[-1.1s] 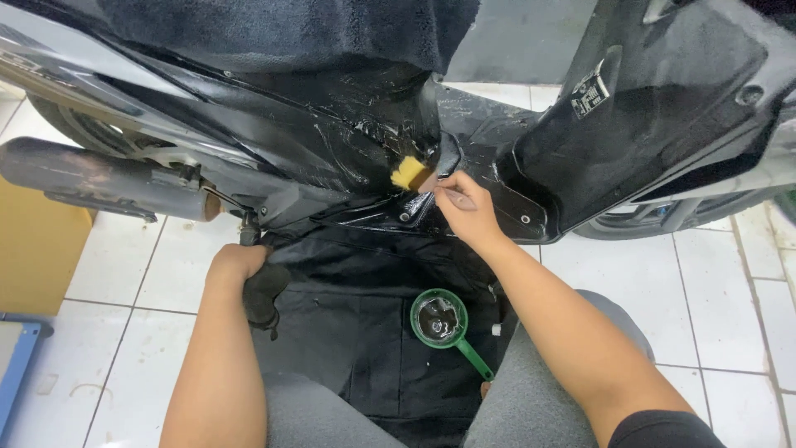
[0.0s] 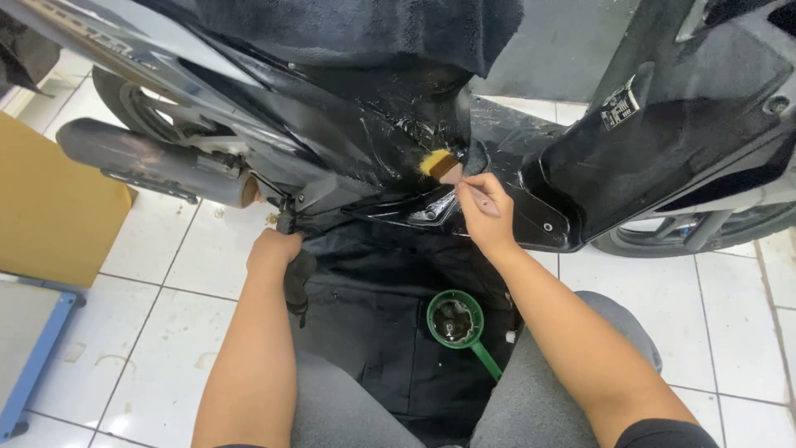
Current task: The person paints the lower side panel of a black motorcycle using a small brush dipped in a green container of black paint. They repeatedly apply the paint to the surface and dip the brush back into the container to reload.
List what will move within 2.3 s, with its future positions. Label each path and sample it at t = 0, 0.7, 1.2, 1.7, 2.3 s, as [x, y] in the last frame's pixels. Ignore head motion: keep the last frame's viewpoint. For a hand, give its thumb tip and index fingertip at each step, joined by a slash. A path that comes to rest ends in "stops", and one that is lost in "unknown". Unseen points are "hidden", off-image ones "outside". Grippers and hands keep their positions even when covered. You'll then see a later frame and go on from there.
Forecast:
small paintbrush with yellow bristles: [458, 178] [441, 195] [449, 199] [457, 191] [442, 179]
right hand: [462, 188]/[462, 184] [447, 203]/[448, 200] [456, 205]/[456, 200] [461, 195]/[459, 194] [448, 188]/[447, 185]

